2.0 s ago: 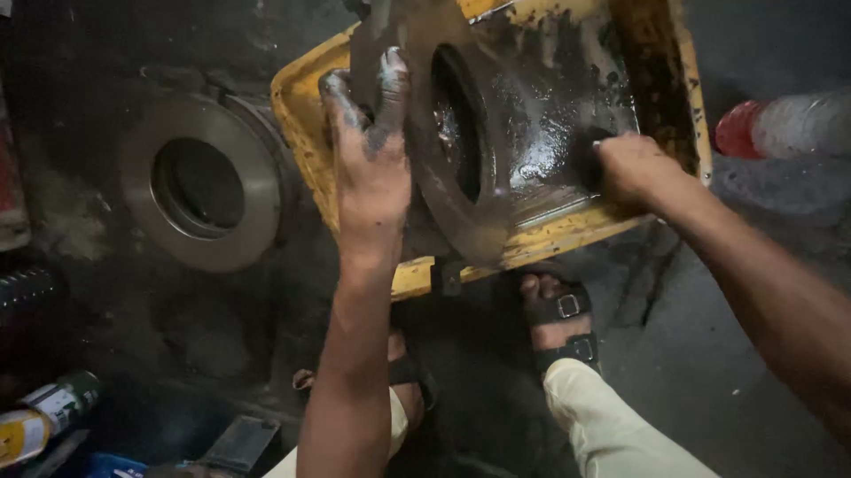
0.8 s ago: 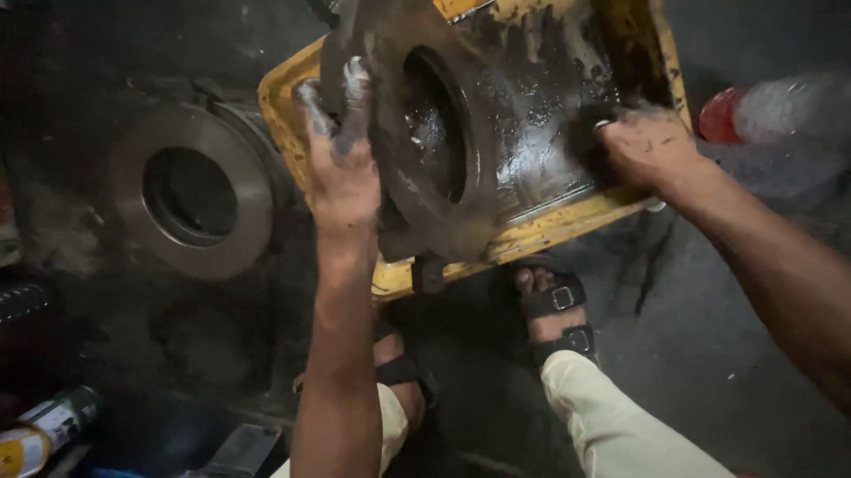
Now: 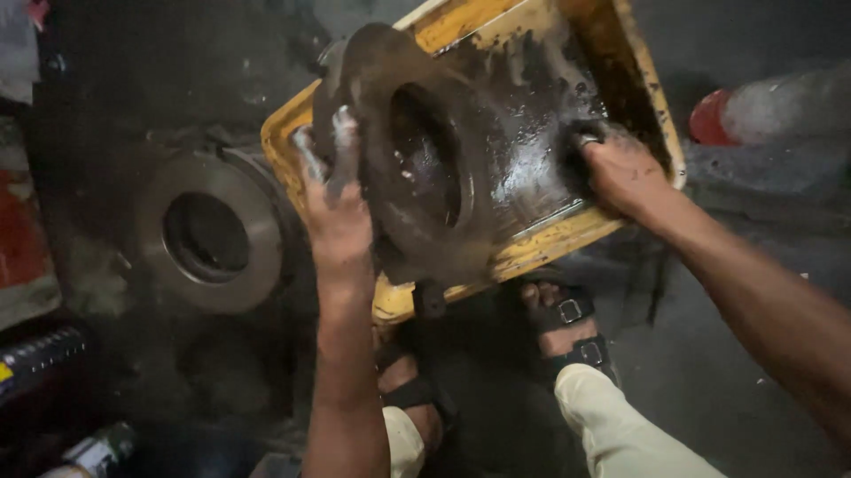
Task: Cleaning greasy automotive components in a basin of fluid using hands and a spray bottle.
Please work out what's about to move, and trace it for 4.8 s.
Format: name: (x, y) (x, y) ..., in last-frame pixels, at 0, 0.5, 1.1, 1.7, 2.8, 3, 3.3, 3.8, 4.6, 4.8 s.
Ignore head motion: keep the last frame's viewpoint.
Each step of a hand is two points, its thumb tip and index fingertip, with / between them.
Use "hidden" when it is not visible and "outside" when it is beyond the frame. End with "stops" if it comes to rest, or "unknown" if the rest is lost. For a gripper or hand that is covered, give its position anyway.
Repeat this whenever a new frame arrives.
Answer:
greasy metal clutch pressure plate: (412, 157) (414, 159) (409, 165) (403, 165) (418, 162) (421, 160) (417, 158) (418, 159) (430, 154) (428, 153)
small dark scrubbing rag: (578, 149) (458, 67) (416, 184) (442, 252) (468, 253) (479, 242) (494, 212) (456, 268) (502, 182) (493, 154)
left hand: (359, 168)/(353, 129) (345, 132)/(328, 109) (342, 187)/(334, 162) (311, 163)/(310, 144) (355, 127)/(331, 88) (349, 123)/(331, 90) (338, 119)/(321, 84) (336, 115)/(316, 78) (374, 107)/(349, 66) (375, 107)/(350, 65)
right hand: (602, 174)/(593, 158) (438, 76)/(443, 56) (418, 217)/(385, 192) (460, 271)/(418, 267) (451, 260)/(449, 244) (475, 255)/(473, 235) (490, 222)/(498, 202) (458, 288)/(449, 258) (492, 190)/(490, 172) (492, 171)/(488, 160)

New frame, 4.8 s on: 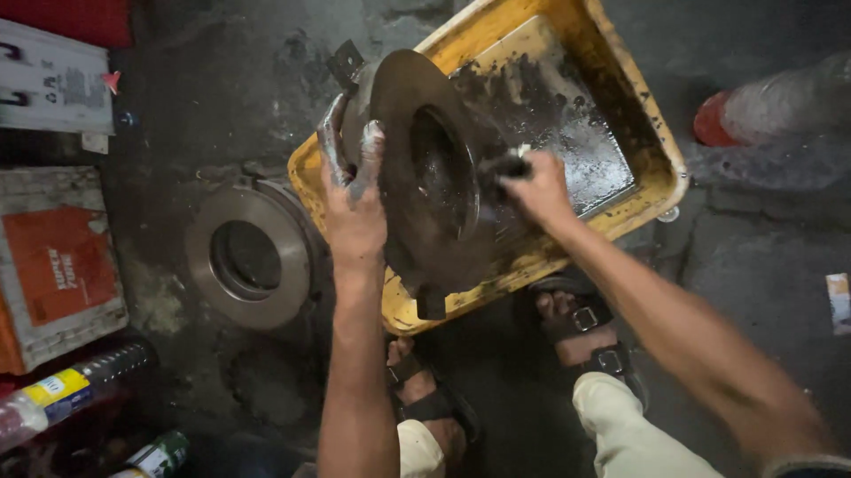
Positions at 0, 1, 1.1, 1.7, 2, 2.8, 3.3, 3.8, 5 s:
greasy metal clutch pressure plate: (428, 173) (433, 178) (435, 171) (446, 168) (449, 155) (421, 199) (385, 233) (365, 213) (404, 224)
small dark scrubbing rag: (503, 170) (497, 216) (503, 205) (513, 201) (625, 89) (481, 154) (459, 276) (386, 272) (487, 231)
left hand: (378, 136)/(356, 101) (395, 131)/(369, 96) (408, 129)/(375, 93) (429, 118)/(397, 78) (441, 132)/(419, 79) (378, 223)/(387, 161) (318, 219)/(333, 193) (310, 187)/(323, 181) (358, 180)/(376, 164)
right hand: (502, 186)/(498, 176) (487, 224)/(483, 218) (495, 221)/(487, 212) (511, 211)/(498, 203) (639, 82)/(634, 72) (471, 167)/(452, 162) (464, 291)/(453, 267) (398, 280)/(377, 265) (482, 242)/(479, 228)

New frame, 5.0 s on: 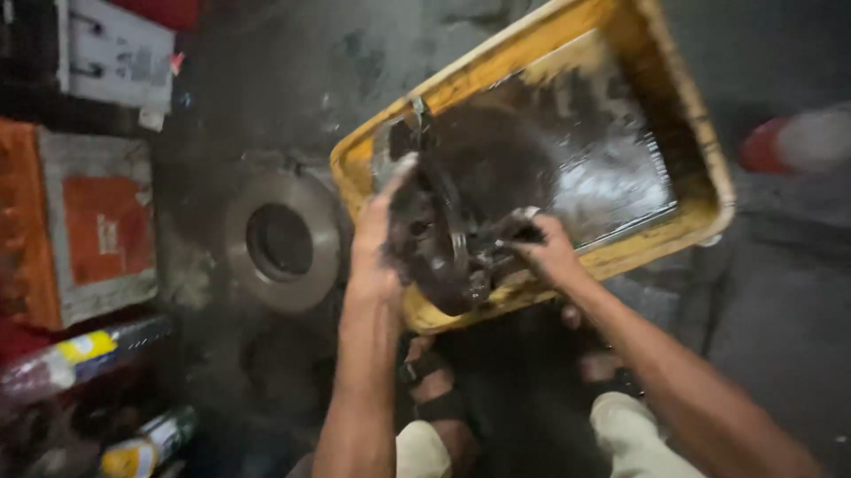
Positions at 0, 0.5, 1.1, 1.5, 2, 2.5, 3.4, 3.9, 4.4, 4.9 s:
greasy metal clutch pressure plate: (436, 219) (528, 147) (468, 178) (500, 172) (521, 192) (519, 182) (508, 179) (510, 178) (512, 180) (502, 181)
small dark scrubbing rag: (512, 234) (641, 169) (572, 174) (548, 152) (513, 150) (472, 211) (520, 228) (520, 220) (542, 209) (556, 206)
left hand: (396, 170)/(414, 156) (480, 129)/(505, 125) (397, 188)/(403, 182) (435, 180)/(424, 189) (431, 200)/(426, 199) (443, 212)/(427, 204) (432, 210)/(413, 208) (445, 217)/(413, 207) (434, 211)/(414, 207) (440, 216)/(409, 206)
right hand: (506, 244)/(504, 231) (624, 179)/(629, 159) (566, 178)/(566, 161) (546, 163)/(539, 147) (515, 162)/(506, 143) (489, 240)/(466, 215) (543, 249)/(507, 233) (523, 238)/(510, 225) (545, 233)/(544, 226) (564, 235)/(549, 223)

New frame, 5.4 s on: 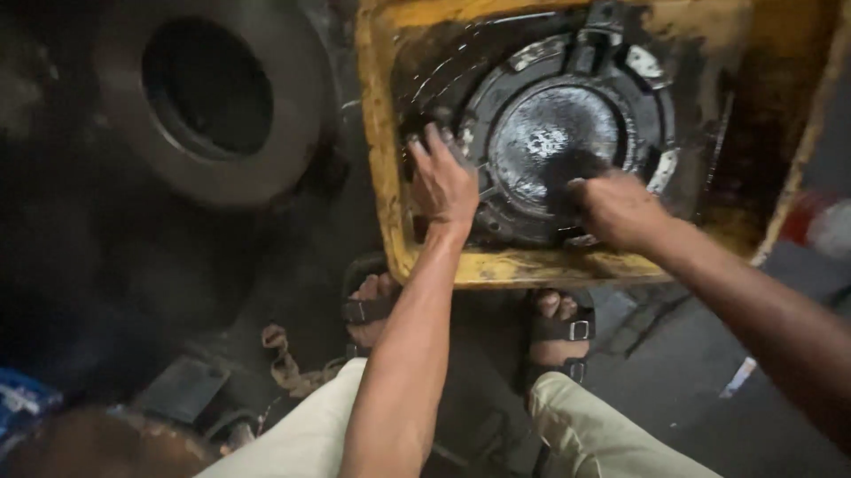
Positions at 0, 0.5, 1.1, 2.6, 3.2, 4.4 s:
small dark scrubbing rag: (574, 179) (523, 137) (584, 177) (663, 96) (668, 115) (633, 99)
right hand: (579, 226)/(568, 204) (506, 142)/(515, 122) (586, 210)/(576, 200) (647, 122)/(662, 84) (672, 134)/(663, 106) (645, 100)/(668, 65)

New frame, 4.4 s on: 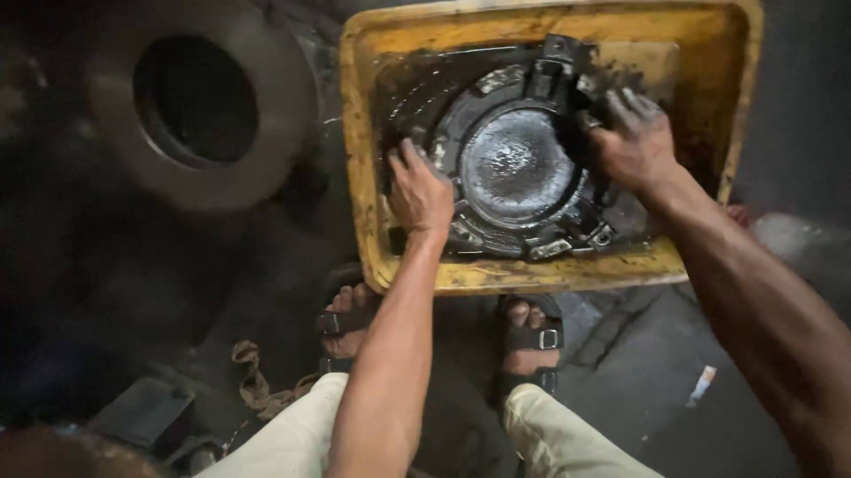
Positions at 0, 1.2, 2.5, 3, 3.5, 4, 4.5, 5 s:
small dark scrubbing rag: (585, 126) (582, 197) (592, 161) (592, 190) (586, 186) (593, 187) (541, 232) (530, 236)
right hand: (595, 127)/(612, 98) (593, 211)/(565, 194) (592, 176)/(593, 141) (597, 207)/(595, 201) (592, 202)/(589, 177) (589, 203)/(598, 170) (541, 248)/(540, 222) (525, 258)/(521, 235)

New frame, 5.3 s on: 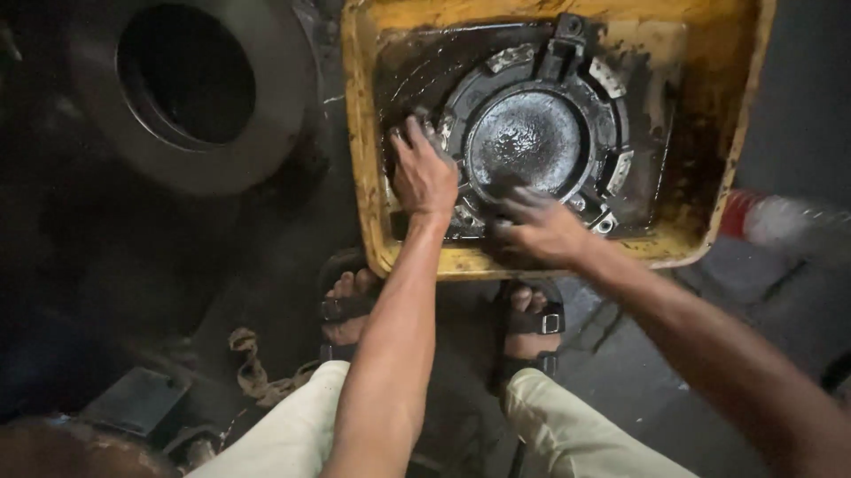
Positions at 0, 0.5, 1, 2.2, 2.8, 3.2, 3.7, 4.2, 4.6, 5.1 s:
small dark scrubbing rag: (505, 219) (549, 199) (482, 194) (488, 192) (510, 208) (526, 204) (490, 120) (467, 140) (474, 145) (483, 109)
right hand: (515, 246)/(503, 227) (555, 247)/(547, 213) (477, 216)/(472, 183) (492, 213)/(480, 186) (518, 225)/(499, 198) (538, 234)/(517, 204) (491, 137)/(493, 115) (472, 160)/(472, 147) (468, 162)/(475, 128) (491, 138)/(487, 125)

